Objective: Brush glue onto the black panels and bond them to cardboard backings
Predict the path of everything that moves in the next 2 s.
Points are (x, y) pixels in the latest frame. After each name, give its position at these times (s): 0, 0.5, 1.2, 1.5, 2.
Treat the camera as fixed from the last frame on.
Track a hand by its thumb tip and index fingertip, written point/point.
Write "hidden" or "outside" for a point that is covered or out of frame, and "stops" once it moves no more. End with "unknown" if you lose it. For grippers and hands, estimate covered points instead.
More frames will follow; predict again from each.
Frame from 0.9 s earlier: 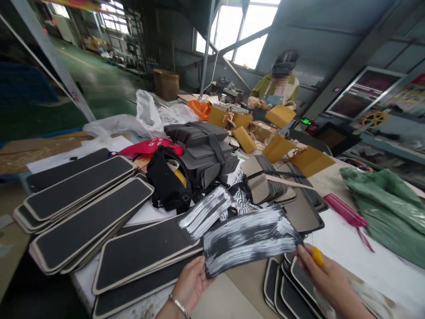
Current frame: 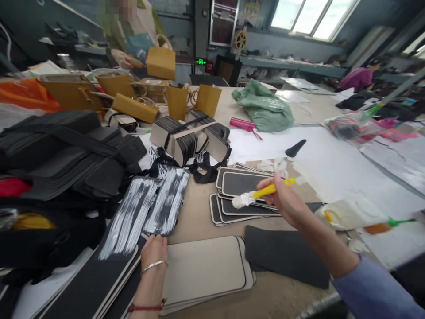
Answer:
yellow-handled glue brush: (263, 192) (344, 274) (352, 305) (350, 285) (308, 245)
black panel: (287, 254) (287, 254) (294, 254) (298, 252) (292, 247)
left hand: (161, 232)/(156, 237) (257, 271)/(254, 240) (256, 264)/(253, 245) (262, 266)/(256, 248) (259, 268)/(264, 260)
right hand: (275, 173)/(262, 189) (352, 264)/(340, 268) (346, 272)/(346, 290) (347, 257)/(344, 272) (319, 238)/(306, 243)

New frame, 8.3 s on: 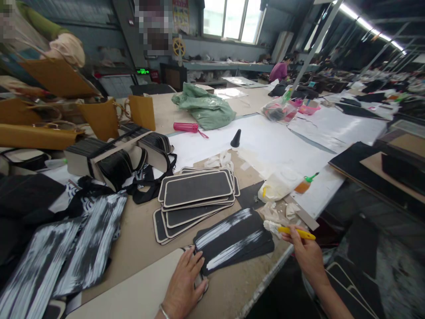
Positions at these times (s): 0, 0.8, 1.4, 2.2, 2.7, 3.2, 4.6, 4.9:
yellow-handled glue brush: (289, 230) (258, 239) (227, 248) (245, 232) (251, 216) (273, 213) (221, 244) (247, 233)
right hand: (289, 226)/(288, 226) (258, 239)/(252, 232) (230, 246)/(226, 246) (254, 227)/(250, 227) (255, 211)/(252, 213) (273, 209)/(272, 210) (225, 239)/(223, 240) (249, 231)/(249, 230)

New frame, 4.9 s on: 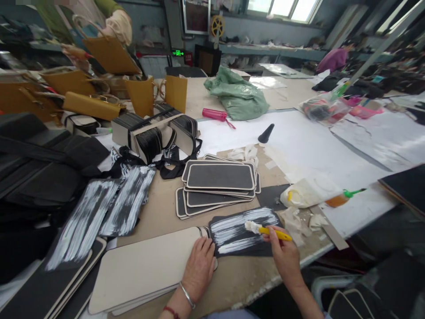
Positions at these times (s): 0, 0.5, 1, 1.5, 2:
yellow-handled glue brush: (267, 231) (253, 248) (280, 248) (280, 248) (270, 254)
left hand: (210, 258)/(216, 246) (209, 256)/(217, 247) (208, 239)/(215, 224) (209, 226)/(210, 218) (213, 242)/(216, 243)
right hand: (271, 230)/(269, 229) (261, 247)/(255, 242) (279, 253)/(275, 245) (281, 255)/(278, 246) (272, 259)/(267, 252)

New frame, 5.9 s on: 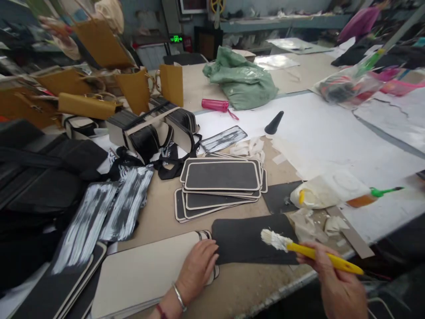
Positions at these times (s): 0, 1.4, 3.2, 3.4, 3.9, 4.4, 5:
yellow-handled glue brush: (307, 252) (359, 233) (320, 245) (281, 262) (247, 270) (321, 262) (317, 255)
left hand: (215, 256)/(219, 249) (216, 263)/(225, 257) (166, 242)/(173, 227) (192, 268)/(203, 257) (202, 262)/(219, 254) (211, 267)/(219, 256) (214, 267)/(220, 256)
right hand: (318, 253)/(306, 246) (373, 237)/(359, 231) (338, 247)/(322, 238) (292, 262)/(285, 253) (257, 267)/(252, 263) (333, 262)/(325, 258) (319, 259)/(312, 251)

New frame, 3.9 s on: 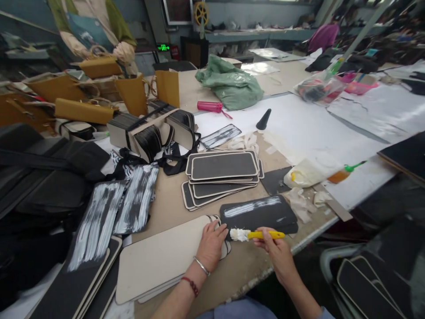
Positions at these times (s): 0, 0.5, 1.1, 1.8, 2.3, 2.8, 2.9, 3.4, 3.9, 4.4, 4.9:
yellow-handled glue brush: (256, 235) (313, 223) (309, 214) (254, 220) (247, 224) (272, 219) (292, 214) (309, 214) (296, 205) (303, 236) (266, 234)
left hand: (216, 239)/(229, 231) (224, 241)/(230, 231) (227, 242)/(231, 231) (228, 242)/(230, 231) (223, 242)/(229, 231) (219, 243)/(229, 232) (219, 243)/(229, 232) (228, 245)/(230, 231) (228, 246)/(230, 233) stops
right hand: (264, 229)/(259, 230) (321, 219)/(316, 221) (311, 216)/(305, 213) (258, 216)/(253, 215) (255, 219)/(252, 220) (277, 215)/(274, 216) (294, 211)/(291, 212) (308, 218)/(304, 214) (297, 207)/(290, 205) (306, 240)/(298, 233) (274, 232)/(266, 230)

